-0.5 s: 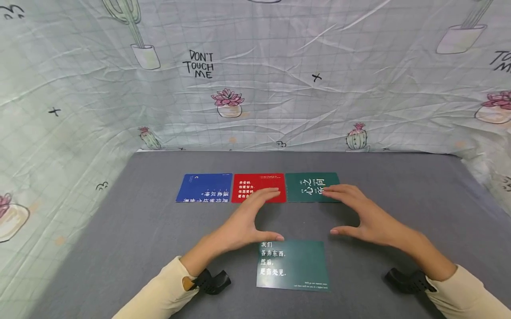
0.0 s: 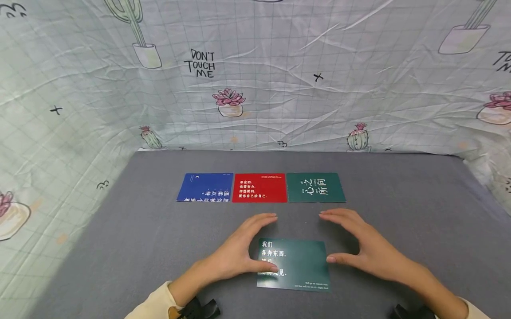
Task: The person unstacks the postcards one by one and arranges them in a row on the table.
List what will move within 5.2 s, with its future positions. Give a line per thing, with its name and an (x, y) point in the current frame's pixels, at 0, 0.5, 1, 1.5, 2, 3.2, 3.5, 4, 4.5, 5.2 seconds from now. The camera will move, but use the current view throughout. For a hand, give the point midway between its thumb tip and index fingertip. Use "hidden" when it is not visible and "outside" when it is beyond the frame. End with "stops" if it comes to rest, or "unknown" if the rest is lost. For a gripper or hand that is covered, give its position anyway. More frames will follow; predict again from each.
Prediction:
green postcard with four lines of white text: (293, 264) (292, 265) (293, 263) (293, 263) (294, 262) (296, 251) (300, 244) (307, 235) (316, 227) (336, 211)
left hand: (276, 244) (270, 254) (270, 259) (270, 258) (270, 258) (272, 250) (275, 244) (280, 237) (287, 230) (305, 215)
right hand: (324, 239) (320, 259) (315, 264) (312, 264) (313, 264) (318, 259) (323, 250) (330, 243) (340, 234) (360, 216)

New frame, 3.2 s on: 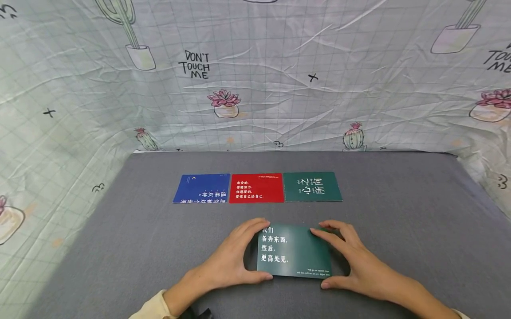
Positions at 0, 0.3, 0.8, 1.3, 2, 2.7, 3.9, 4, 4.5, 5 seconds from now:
green postcard with four lines of white text: (294, 251) (298, 244) (303, 235) (313, 227) (332, 210) (347, 199) (371, 189) (372, 189) (369, 188) (367, 187)
left hand: (270, 250) (273, 245) (277, 238) (284, 230) (302, 215) (320, 201) (346, 189) stops
right hand: (315, 258) (320, 250) (327, 242) (337, 233) (356, 215) (369, 205) (391, 194) (391, 194) (388, 193) (387, 190)

